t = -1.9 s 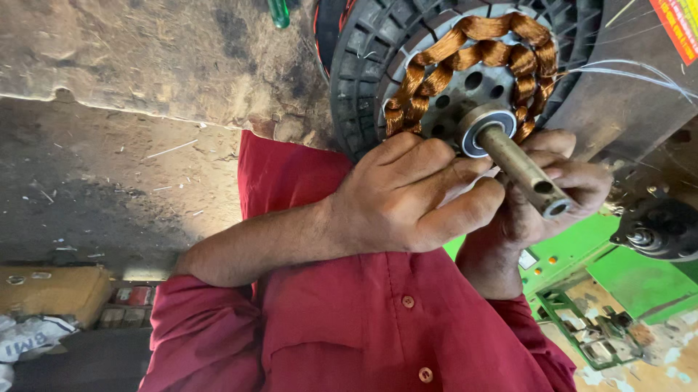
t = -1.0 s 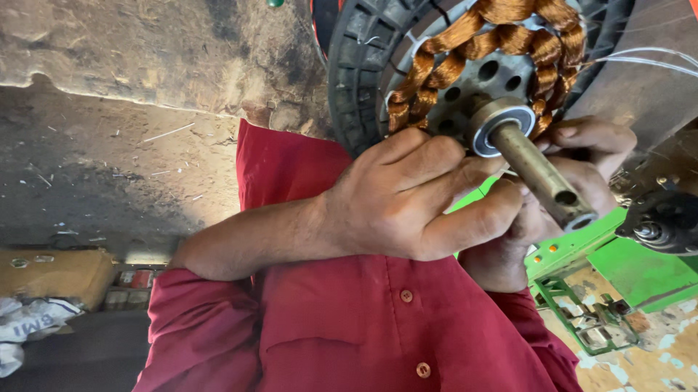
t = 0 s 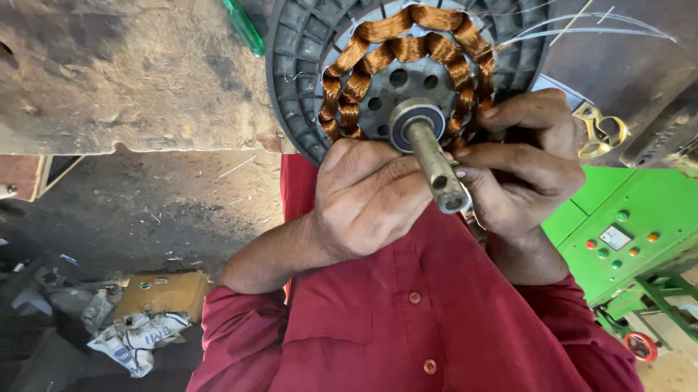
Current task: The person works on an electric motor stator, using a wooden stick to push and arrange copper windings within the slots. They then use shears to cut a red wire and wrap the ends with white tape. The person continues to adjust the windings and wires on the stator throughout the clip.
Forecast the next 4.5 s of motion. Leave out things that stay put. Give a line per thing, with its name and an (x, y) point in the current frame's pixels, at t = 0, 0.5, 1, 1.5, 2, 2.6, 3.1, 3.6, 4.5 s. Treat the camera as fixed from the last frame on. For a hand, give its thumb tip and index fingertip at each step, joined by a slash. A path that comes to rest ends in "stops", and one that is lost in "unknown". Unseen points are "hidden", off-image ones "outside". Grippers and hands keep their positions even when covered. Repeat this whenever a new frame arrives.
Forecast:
copper-wound motor stator with shaft: (409, 96) (409, 89) (387, 86) (398, 112) (384, 149) (389, 160) (345, 104) stops
grey ribbed plastic spool: (297, 76) (297, 76) (413, 80) (421, 93) (387, 98) (371, 146) (334, 90) stops
brass-handled shears: (587, 115) (587, 115) (587, 115) (587, 115) (587, 115) (587, 115) (587, 115) (537, 137) (370, 251)
red lead wires: hidden hidden hidden hidden hidden hidden hidden (297, 334) (315, 270)
left hand: (434, 170)/(445, 166) (444, 180)/(454, 180) (446, 179)/(469, 154) (428, 206)/(475, 184) (409, 296)/(260, 170) (352, 308)/(252, 135) (384, 234)/(359, 205) (327, 256)/(333, 245) (323, 287)/(330, 281)
right hand: (452, 172)/(466, 151) (446, 152)/(455, 143) (479, 155)/(537, 110) (521, 145)/(583, 98) (433, 209)/(476, 139) (464, 246)/(492, 182) (376, 305)/(360, 276) (538, 177)/(557, 139) (366, 254)/(355, 241)

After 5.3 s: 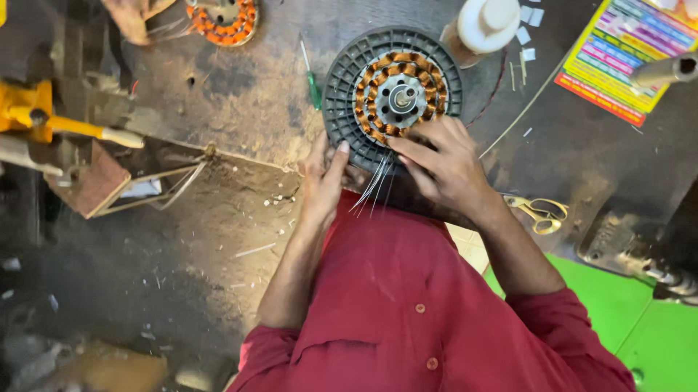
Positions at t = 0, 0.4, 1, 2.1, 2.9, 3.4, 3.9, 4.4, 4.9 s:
short cream insulating sleeve: (523, 70) (523, 70) (523, 70) (523, 70) (518, 50) (531, 75) (548, 107) (491, 152) (498, 160)
left hand: (346, 144)/(342, 123) (349, 147)/(336, 125) (414, 155)/(417, 148) (418, 149)/(417, 141) (419, 153)/(419, 145) (424, 154)/(425, 147) (435, 164)/(435, 159) (448, 171)/(446, 160) (448, 170)/(447, 161)
right hand: (412, 162)/(401, 145) (400, 148)/(399, 144) (542, 62)/(542, 59) (514, 69)/(534, 58) (519, 57)/(526, 56) (522, 56)/(524, 43) (563, 106)/(575, 99) (490, 155)/(527, 126) (495, 165)/(540, 125)

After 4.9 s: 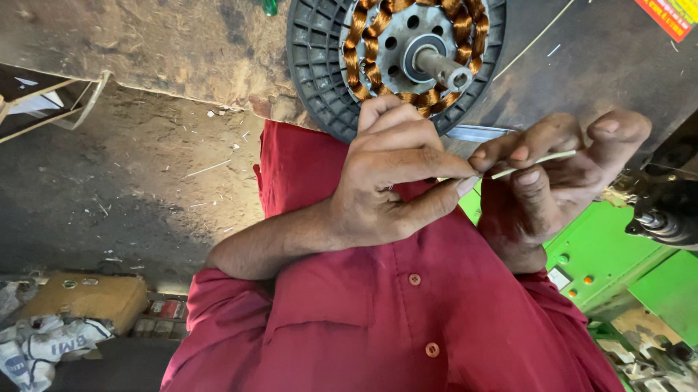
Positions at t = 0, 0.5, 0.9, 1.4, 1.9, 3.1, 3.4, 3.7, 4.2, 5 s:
short cream insulating sleeve: (533, 164) (525, 176) (527, 165) (508, 144) (443, 143) hidden hidden hidden hidden hidden
short cream insulating sleeve: outside outside outside outside outside (570, 33) (574, 44) (535, 136) (527, 208) (528, 220)
left hand: (469, 189)/(472, 180) (469, 190)/(474, 172) (463, 178)/(458, 148) (432, 131)/(446, 118) (416, 143)/(438, 130) (371, 253)/(378, 254) (391, 166)/(425, 156) (410, 163)/(419, 162) (457, 221)/(463, 215) (477, 228)/(480, 216)
right hand: (527, 170)/(603, 117) (508, 172)/(615, 153) (511, 152)/(618, 135) (491, 142)/(588, 118) (509, 187)/(566, 160) outside (566, 68)/(569, 53) (525, 138)/(530, 136) (508, 207)/(525, 202) (524, 224)/(541, 210)

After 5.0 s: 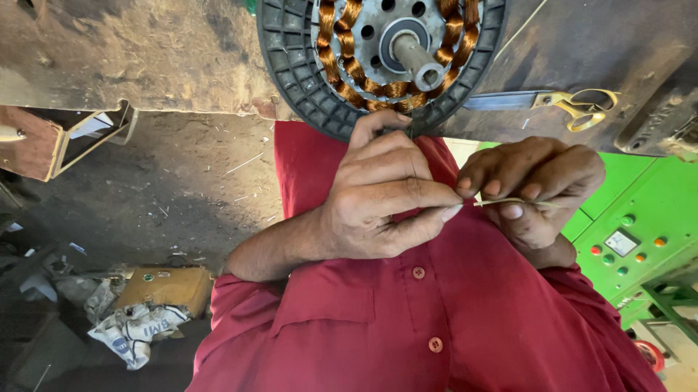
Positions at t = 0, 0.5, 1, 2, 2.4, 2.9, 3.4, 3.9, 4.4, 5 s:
short cream insulating sleeve: (513, 201) (501, 200) (510, 200) (506, 202) (524, 182) (516, 183) (513, 172) (517, 183) (523, 180) (521, 193)
left hand: (457, 213)/(455, 200) (456, 207)/(456, 196) (454, 206)/(451, 196) (456, 187)/(460, 181) (454, 191)/(457, 179) (449, 207)/(452, 191) (448, 205)/(443, 198) (455, 209)/(451, 197) (453, 211)/(454, 196) (457, 210)/(456, 193)
right hand: (516, 205)/(536, 187) (506, 209)/(531, 190) (511, 205)/(531, 188) (498, 215)/(519, 191) (487, 192)/(516, 195) (498, 203)/(503, 183) (514, 184)/(576, 122) (516, 193)/(592, 143) (521, 185)/(592, 128) (502, 188)/(589, 153)

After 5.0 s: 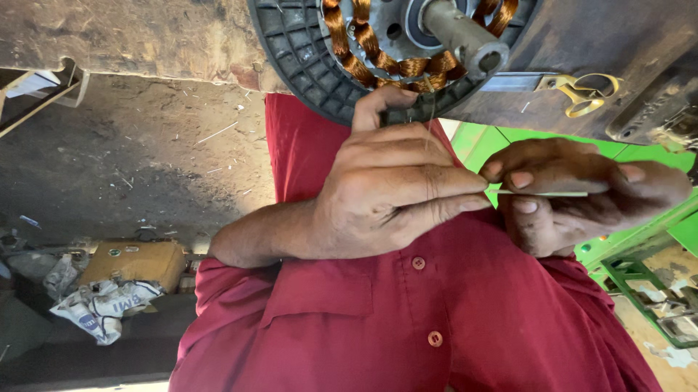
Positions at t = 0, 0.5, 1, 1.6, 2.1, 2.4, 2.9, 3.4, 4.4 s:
copper-wound motor stator with shaft: (421, 22) (421, 22) (421, 22) (421, 22) (453, 68) (443, 71) (446, 78) (447, 76) (421, 103)
grey ribbed plastic spool: (390, 35) (390, 35) (390, 35) (390, 35) (390, 35) (390, 35) (437, 62) (448, 67) (420, 98)
short cream insulating sleeve: (542, 193) (533, 178) (512, 162) (459, 166) (410, 157) (406, 162) (417, 156) hidden hidden
left hand: (474, 211)/(476, 193) (453, 174)/(454, 159) (426, 146)/(444, 128) (419, 152)/(433, 146) (435, 175)/(410, 165) (431, 164)/(409, 157) (397, 168)/(399, 143) (418, 164)/(425, 136) (418, 186)/(439, 164)
right hand: (517, 186)/(623, 153) (517, 171)/(630, 146) (490, 150)/(596, 131) (509, 200)/(627, 197) (401, 267)/(425, 278) (398, 267)/(412, 279) (469, 157)/(476, 153) (449, 144)/(465, 142) (386, 198)/(404, 196)

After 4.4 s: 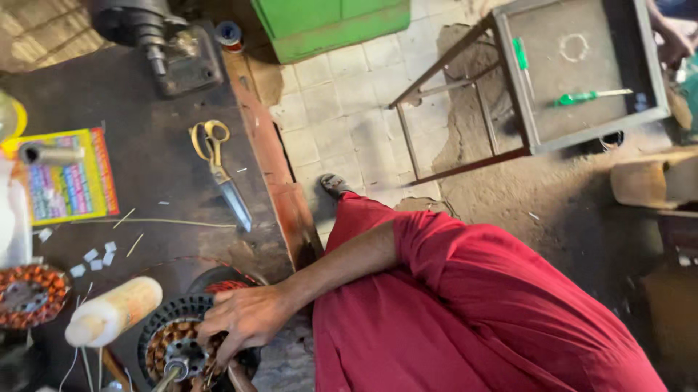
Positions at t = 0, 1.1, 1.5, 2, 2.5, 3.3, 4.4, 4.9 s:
copper-wound motor stator with shaft: (185, 354) (154, 302) (158, 296) (149, 288) (154, 298) (153, 300) (148, 322) (148, 322)
grey ribbed plastic spool: (191, 343) (130, 334) (126, 334) (101, 361) stops
short cream insulating sleeve: (124, 218) (124, 218) (124, 218) (124, 218) (124, 218) (124, 218) (124, 218) (90, 156)
left hand: (224, 342)/(194, 360) (199, 304)/(170, 322) (204, 290)/(184, 318) (207, 296)/(185, 325) (200, 290)/(164, 335) (206, 287)/(161, 342) (234, 278)/(218, 288) (190, 295)/(180, 299)
right hand: (239, 348)/(220, 360) (216, 277)/(205, 290) (208, 281)/(190, 289) (203, 273)/(194, 286) (206, 269)/(200, 272) (204, 275)/(196, 276) (196, 279)/(187, 291) (106, 142)/(94, 134)

